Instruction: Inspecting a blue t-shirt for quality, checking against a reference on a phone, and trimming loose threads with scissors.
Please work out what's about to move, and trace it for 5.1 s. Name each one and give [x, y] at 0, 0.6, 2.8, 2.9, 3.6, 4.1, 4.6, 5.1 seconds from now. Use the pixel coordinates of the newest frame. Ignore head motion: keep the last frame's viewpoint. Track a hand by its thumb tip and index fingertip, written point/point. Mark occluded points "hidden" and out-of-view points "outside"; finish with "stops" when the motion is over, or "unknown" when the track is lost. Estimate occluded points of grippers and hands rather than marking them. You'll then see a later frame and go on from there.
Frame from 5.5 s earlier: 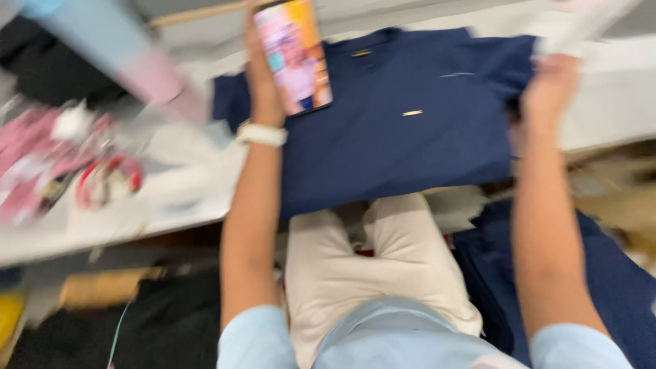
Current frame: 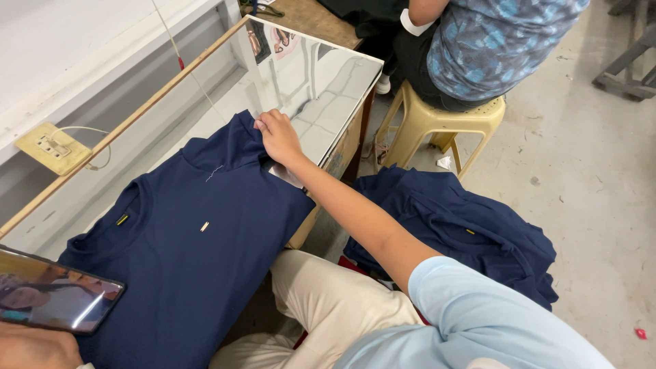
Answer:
black smartphone: hidden hidden hidden hidden hidden [74, 299] [53, 314] [65, 312]
right hand: [257, 122]/[257, 129] [258, 122]/[256, 130] [257, 122]/[258, 129] [257, 122]/[258, 129] [252, 125]/[251, 134] [287, 129]/[282, 126] [269, 113]/[266, 119] [269, 122]/[271, 130]

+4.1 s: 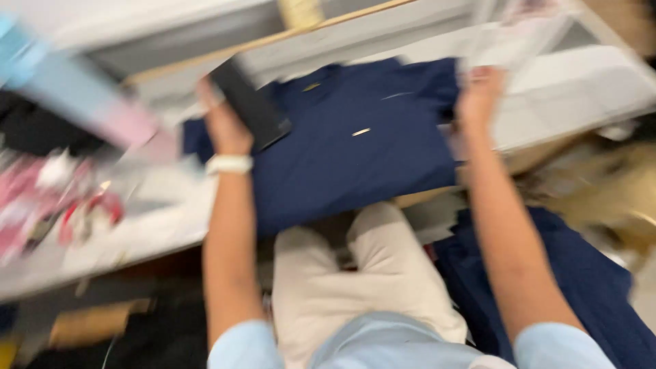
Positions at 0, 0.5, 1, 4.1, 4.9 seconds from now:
left hand: [199, 88]/[206, 71] [207, 83]/[188, 68] [218, 88]/[192, 71] [256, 88]/[245, 71] [256, 91]/[244, 76]
right hand: [474, 78]/[472, 73] [472, 51]/[462, 57] [467, 59]/[462, 68] [454, 49]/[450, 58] [454, 52]/[450, 60]

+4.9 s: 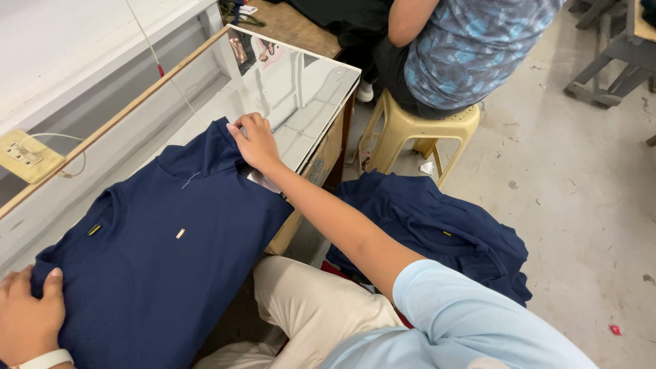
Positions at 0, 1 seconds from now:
left hand: [55, 271]/[29, 266] [41, 273]/[8, 273]

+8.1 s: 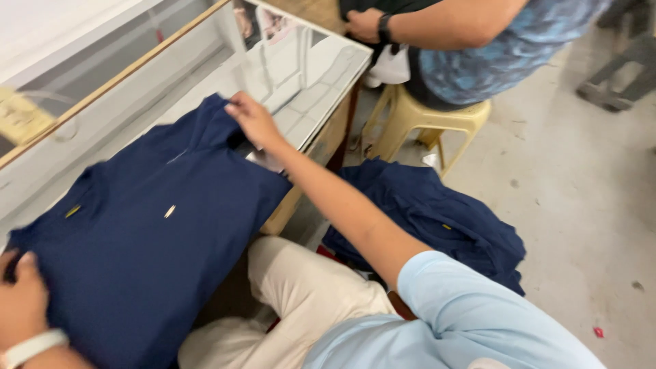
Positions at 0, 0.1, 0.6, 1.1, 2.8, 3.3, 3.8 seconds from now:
navy blue t-shirt: [147, 236] [150, 232] [173, 228] [178, 229] [172, 242] [177, 239] [167, 240]
right hand: [227, 104]/[229, 107] [234, 99]/[237, 104] [253, 94]/[253, 85] [200, 157]/[197, 154] unknown

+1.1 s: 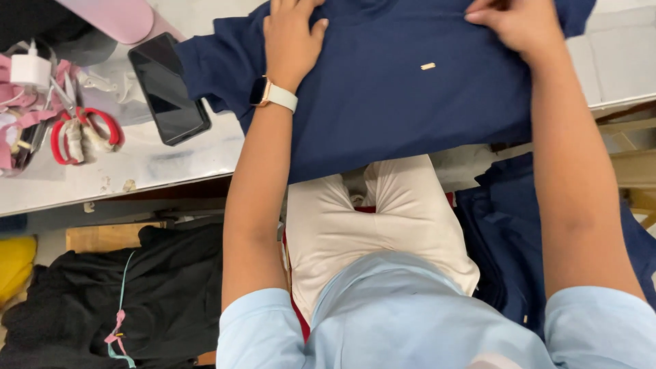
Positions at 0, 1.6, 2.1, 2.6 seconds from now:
left hand: [324, 22]/[321, 3] outside/[300, 1] [300, 10]/outside outside

